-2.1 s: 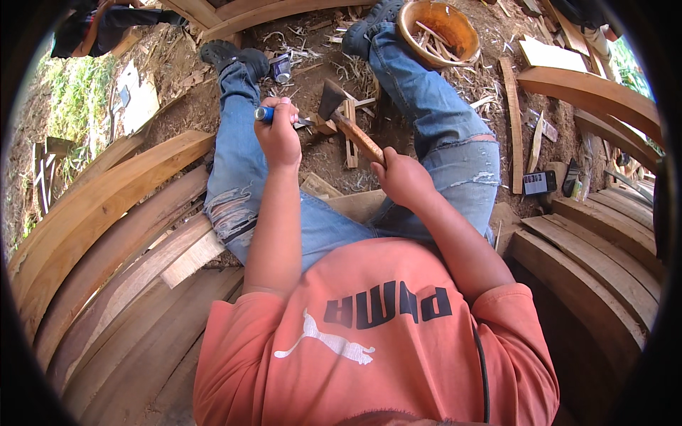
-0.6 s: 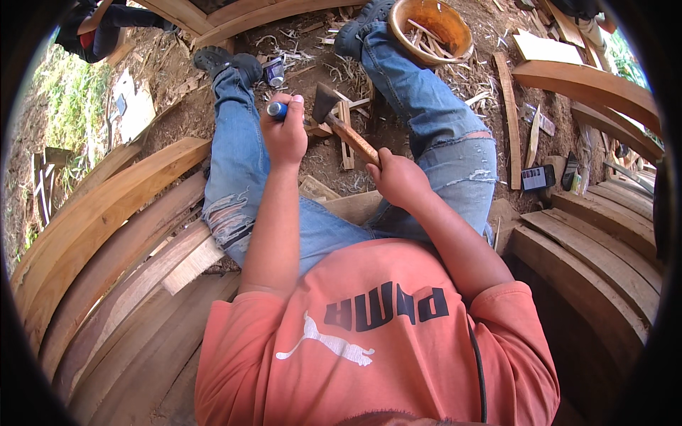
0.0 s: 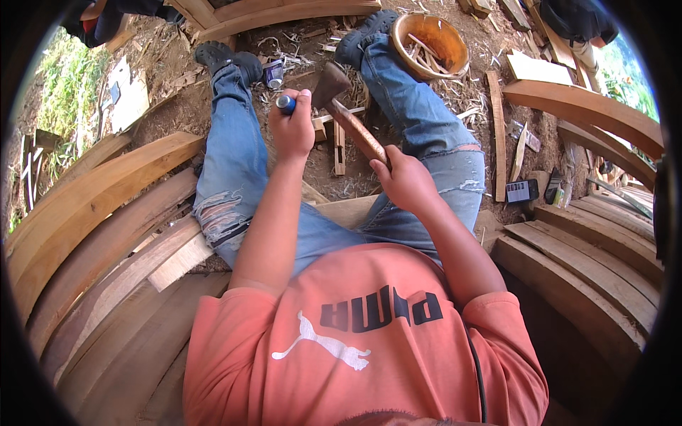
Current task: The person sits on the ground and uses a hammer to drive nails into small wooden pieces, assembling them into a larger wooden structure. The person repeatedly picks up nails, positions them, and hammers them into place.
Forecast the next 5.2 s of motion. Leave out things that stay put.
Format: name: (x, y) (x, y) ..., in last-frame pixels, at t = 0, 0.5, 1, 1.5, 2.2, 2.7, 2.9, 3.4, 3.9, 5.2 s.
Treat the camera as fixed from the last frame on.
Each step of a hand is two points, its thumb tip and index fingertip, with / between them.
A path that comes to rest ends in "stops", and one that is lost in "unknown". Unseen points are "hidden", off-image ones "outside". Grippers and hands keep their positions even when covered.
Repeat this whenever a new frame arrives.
hatchet with wooden handle: (350, 117) (391, 106) (344, 134) (339, 134) (337, 134) (340, 136) (339, 137) (336, 129) stops
blue-handled chisel: (290, 108) (303, 108) (274, 101) (267, 103) (272, 102) (275, 104) (275, 106) (280, 105) stops
left hand: (305, 93)/(306, 106) (316, 91)/(319, 111) (284, 77)/(289, 96) (275, 80)/(282, 99) (281, 81)/(286, 99) (285, 84)/(288, 103) (285, 84)/(288, 103) (293, 85)/(295, 104) (295, 86)/(298, 102) (296, 79)/(299, 98)
right hand: (375, 163)/(388, 161) (408, 159)/(414, 157) (371, 173)/(385, 171) (369, 173)/(382, 171) (367, 171)/(380, 170) (368, 173)/(381, 171) (369, 173)/(382, 173) (362, 167)/(375, 167) stops

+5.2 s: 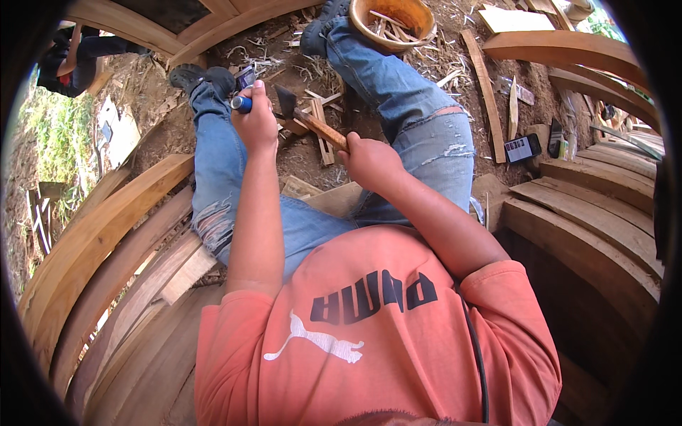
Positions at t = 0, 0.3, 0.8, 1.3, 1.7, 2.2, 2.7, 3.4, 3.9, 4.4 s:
hatchet with wooden handle: (310, 121) (306, 121) (308, 121) (308, 121) (308, 120) (308, 120) (309, 120) (309, 121) (307, 85) (337, 46)
blue-handled chisel: (248, 108) (255, 114) (252, 118) (246, 112) (248, 110) (249, 109) (250, 110) (246, 108) (258, 103) (278, 97)
left hand: (258, 82)/(264, 99) (261, 90)/(268, 109) (255, 91)/(264, 112) (248, 86)/(257, 103) (252, 85)/(260, 102) (252, 84)/(261, 103) (255, 84)/(262, 102) (251, 84)/(259, 101) (266, 80)/(273, 99) (281, 77)/(286, 92)
right hand: (342, 153)/(356, 151) (339, 155)/(352, 152) (340, 154)/(354, 151) (341, 155)/(355, 153) (341, 154)/(355, 153) (341, 155)/(355, 153) (341, 155)/(354, 153) (341, 155)/(355, 153) (349, 128)/(366, 124) (386, 110)/(400, 91)

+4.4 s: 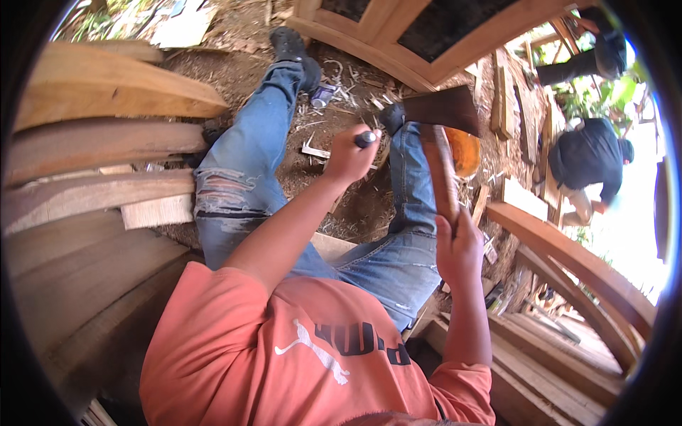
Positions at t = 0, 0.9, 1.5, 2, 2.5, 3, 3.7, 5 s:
hatchet with wooden handle: (438, 154) (446, 168) (446, 170) (501, 168) (460, 156) (429, 168) (462, 157) (507, 168)
blue-handled chisel: (361, 142) (381, 152) (385, 151) (382, 148) (383, 150) (382, 151) (382, 150) (382, 144)
left hand: (378, 132)/(369, 143) (398, 146)/(388, 150) (400, 145)/(390, 150) stops
right hand: (434, 218)/(446, 212) (449, 230)/(452, 229) (458, 229)/(461, 231) (460, 220)/(461, 221) (454, 220)/(456, 225) (440, 219)/(446, 223) (446, 225)/(450, 224) (462, 223)/(460, 224)

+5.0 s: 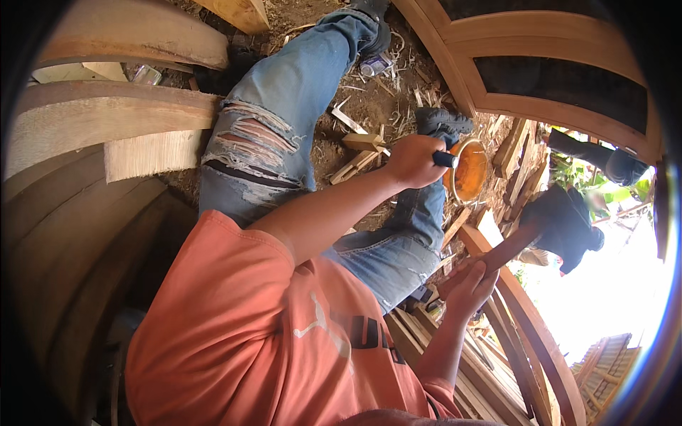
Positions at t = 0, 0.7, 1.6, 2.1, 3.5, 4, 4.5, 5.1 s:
hatchet with wooden handle: (524, 236) (521, 224) (531, 224) (498, 211) (474, 210) (520, 220) (435, 203) (555, 248)
blue-handled chisel: (430, 158) (428, 162) (430, 153) (429, 156) (425, 162) (422, 156) (412, 157) (422, 155)
right hand: (472, 261)/(467, 259) (464, 258)/(463, 259) (473, 256)/(471, 254) (468, 258)/(467, 255) (452, 256)/(456, 252) (461, 255)/(462, 255) (441, 256)/(450, 252) (484, 260)/(480, 256)

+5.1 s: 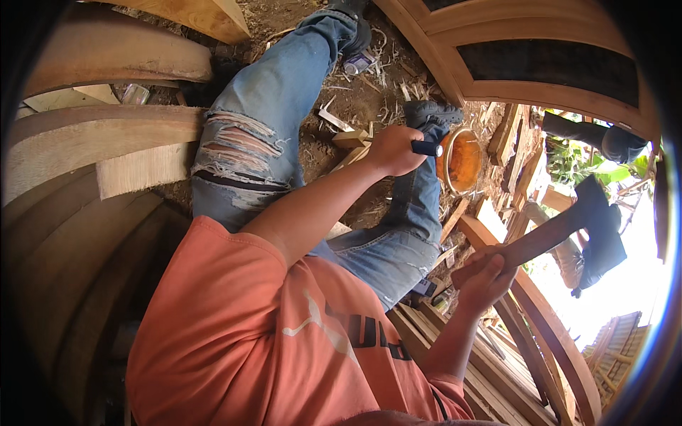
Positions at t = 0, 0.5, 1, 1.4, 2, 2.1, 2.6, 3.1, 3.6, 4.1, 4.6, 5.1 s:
hatchet with wooden handle: (554, 232) (479, 199) (463, 192) (453, 188) (543, 216) (521, 207) (451, 187) (460, 188) (474, 185) (517, 191) (531, 207) (461, 194)
right hand: (482, 249)/(478, 245) (451, 244)/(453, 247) (453, 245)/(453, 247) (447, 242)/(449, 242) (488, 245)/(482, 246) (465, 242)/(461, 246) (444, 240)/(445, 242) (441, 239)/(441, 242) (453, 236)/(457, 240) (477, 239)/(469, 240) (471, 241)/(465, 243) (447, 243)/(448, 241)

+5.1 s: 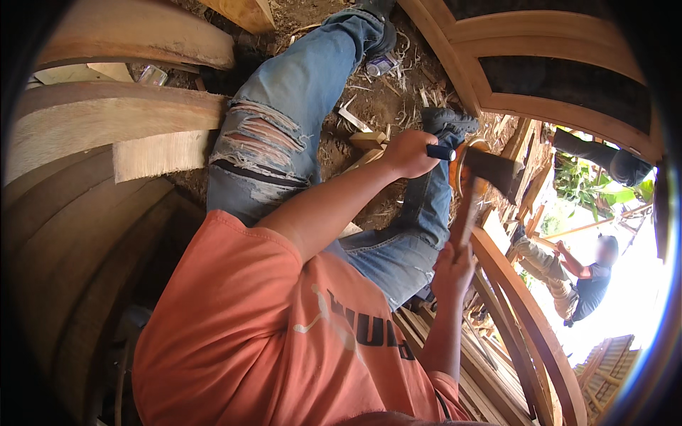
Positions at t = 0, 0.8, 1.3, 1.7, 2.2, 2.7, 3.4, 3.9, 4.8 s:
hatchet with wooden handle: (473, 198) (466, 190) (475, 187) (466, 188) (394, 161) (384, 154) (358, 167) (383, 163) (384, 169)
blue-handled chisel: (426, 150) (425, 149) (423, 148) (423, 147) (421, 121) (412, 109) (387, 132) (309, 161) (319, 126)
small wooden block: (368, 140) (368, 140) (368, 140) (368, 140) (368, 140) (368, 140) (365, 141) (331, 137) (351, 84)
left hand: (444, 154)/(427, 154) (441, 156)/(429, 156) (439, 152)/(427, 152) (436, 153)/(424, 154) (440, 133)/(419, 127) (431, 115)/(409, 104) (396, 131)/(384, 122) (301, 175)/(291, 166) (321, 137)/(302, 144)
right hand: (457, 246)/(457, 244) (453, 241)/(455, 239) (456, 238)/(456, 237) (446, 232)/(449, 234) (383, 202)/(385, 208) (371, 192)/(373, 198) (351, 197)/(348, 200) (372, 186)/(367, 188) (373, 187)/(369, 191)

